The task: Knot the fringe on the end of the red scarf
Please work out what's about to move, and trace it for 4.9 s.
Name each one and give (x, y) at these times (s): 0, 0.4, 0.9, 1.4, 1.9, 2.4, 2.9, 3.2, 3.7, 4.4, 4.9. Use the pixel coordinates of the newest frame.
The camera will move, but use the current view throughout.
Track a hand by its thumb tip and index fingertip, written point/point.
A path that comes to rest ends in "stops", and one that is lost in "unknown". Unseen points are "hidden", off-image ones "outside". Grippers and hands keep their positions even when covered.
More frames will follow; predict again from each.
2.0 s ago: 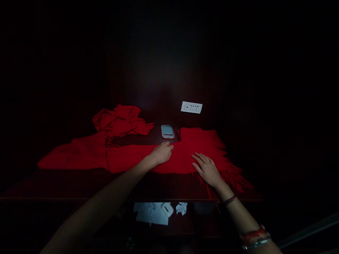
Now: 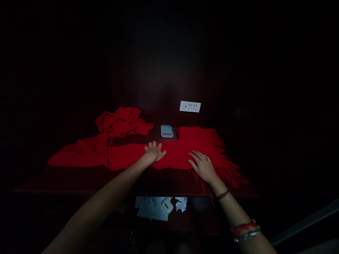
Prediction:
left hand: (166, 150)/(160, 145) (173, 153)/(172, 147) (166, 148)/(161, 141) (175, 161)/(174, 153) (166, 163)/(171, 163) (166, 163)/(167, 163) (168, 165)/(167, 165) (175, 168)/(174, 167) (174, 166)/(172, 166) (175, 163)/(177, 160) (172, 157)/(174, 150)
right hand: (190, 161)/(189, 154) (190, 161)/(189, 154) (191, 161)/(189, 154) (181, 169)/(177, 167) (182, 169)/(179, 164) (185, 163)/(185, 166) (183, 165)/(182, 163) (182, 166)/(182, 167) (184, 166)/(182, 164) (193, 166)/(189, 163) (205, 165)/(200, 158)

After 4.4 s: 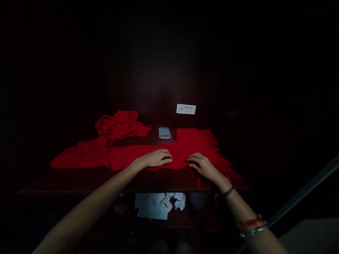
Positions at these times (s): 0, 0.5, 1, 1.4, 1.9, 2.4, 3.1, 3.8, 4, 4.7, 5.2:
left hand: (172, 161)/(174, 159) (170, 157)/(172, 150) (176, 151)/(175, 144) (172, 151)/(167, 145) (171, 155)/(168, 147) (153, 169)/(157, 163) (148, 165)/(149, 165) (144, 166)/(144, 166) (143, 165)/(144, 167) (126, 163)/(130, 162) (126, 166)/(126, 167)
right hand: (190, 163)/(185, 161) (201, 162)/(196, 156) (185, 148)/(183, 141) (189, 147)/(190, 141) (182, 157)/(182, 148) (180, 157)/(180, 149) (165, 166)/(164, 167) (160, 166)/(160, 168) (158, 167)/(158, 168) (158, 167)/(158, 168) (149, 166)/(150, 168)

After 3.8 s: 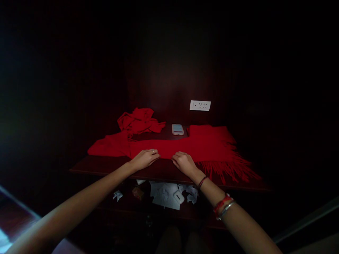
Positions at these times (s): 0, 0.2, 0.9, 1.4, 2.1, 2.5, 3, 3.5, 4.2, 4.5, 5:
left hand: (159, 158)/(159, 159) (158, 158)/(159, 159) (144, 154)/(147, 154) (144, 157)/(144, 159) (125, 147)/(131, 144) (127, 151)/(132, 148) (122, 149)/(126, 150) (155, 160)/(156, 157) (155, 160)/(157, 161) (150, 160)/(155, 163) (143, 162)/(153, 164)
right hand: (173, 160)/(174, 161) (172, 161)/(172, 161) (172, 161)/(172, 161) (164, 159)/(165, 161) (165, 159)/(166, 161) (168, 157)/(168, 158) (165, 159)/(165, 160) (164, 159)/(164, 160) (165, 162)/(160, 162) (165, 163)/(159, 163) (166, 163)/(158, 163)

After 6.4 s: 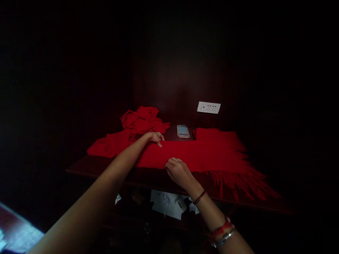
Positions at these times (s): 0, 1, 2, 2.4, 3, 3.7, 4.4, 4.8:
left hand: (161, 148)/(164, 144) (152, 146)/(154, 143) (149, 145)/(152, 142) (147, 166)/(151, 162) (149, 163)/(151, 162) (139, 164)/(142, 155) (114, 124)/(118, 123) (105, 146)/(110, 139)
right hand: (167, 168)/(166, 169) (157, 167)/(156, 167) (152, 168)/(152, 168) (160, 167)/(159, 166) (168, 168)/(168, 169) stops

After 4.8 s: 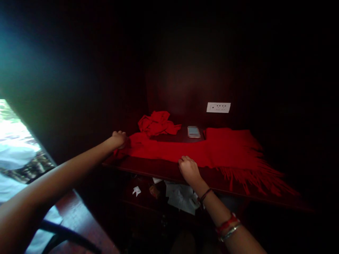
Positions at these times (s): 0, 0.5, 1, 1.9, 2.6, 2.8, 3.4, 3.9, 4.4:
left hand: (128, 145)/(131, 139) (161, 161)/(167, 161) (134, 148)/(134, 150) (159, 163)/(164, 160) (154, 161)/(158, 164) (155, 162)/(158, 164) (158, 163)/(158, 161) (155, 163)/(157, 164) (155, 160)/(159, 161)
right hand: (180, 163)/(180, 165) (181, 163)/(180, 164) (181, 163)/(180, 165) (180, 163)/(180, 164) (179, 164)/(180, 165) (176, 164)/(177, 164) (169, 163)/(169, 164) (172, 163)/(172, 164) (191, 166)/(191, 167)

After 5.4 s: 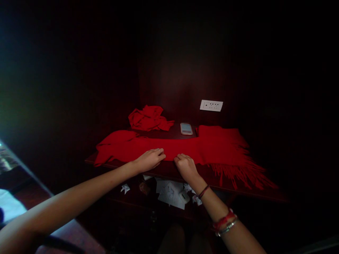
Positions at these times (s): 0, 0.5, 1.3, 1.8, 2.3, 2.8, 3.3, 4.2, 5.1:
long red fringed scarf: (152, 146) (150, 150) (151, 150) (155, 144) (185, 140) (205, 146) (206, 147) (201, 146) (189, 139)
left hand: (161, 159)/(162, 160) (165, 150)/(164, 152) (165, 140)/(165, 139) (167, 129)/(170, 128) (200, 118)/(202, 116) (223, 129)/(224, 129) (222, 132)/(225, 130) (188, 155)/(194, 147) (173, 118)/(171, 115)
right hand: (176, 162)/(176, 163) (177, 163)/(177, 163) (170, 163)/(170, 162) (176, 151)/(173, 148) (220, 138)/(210, 132) (242, 156)/(235, 148) (246, 156)/(240, 149) (235, 159)/(230, 156) (235, 160)/(231, 158)

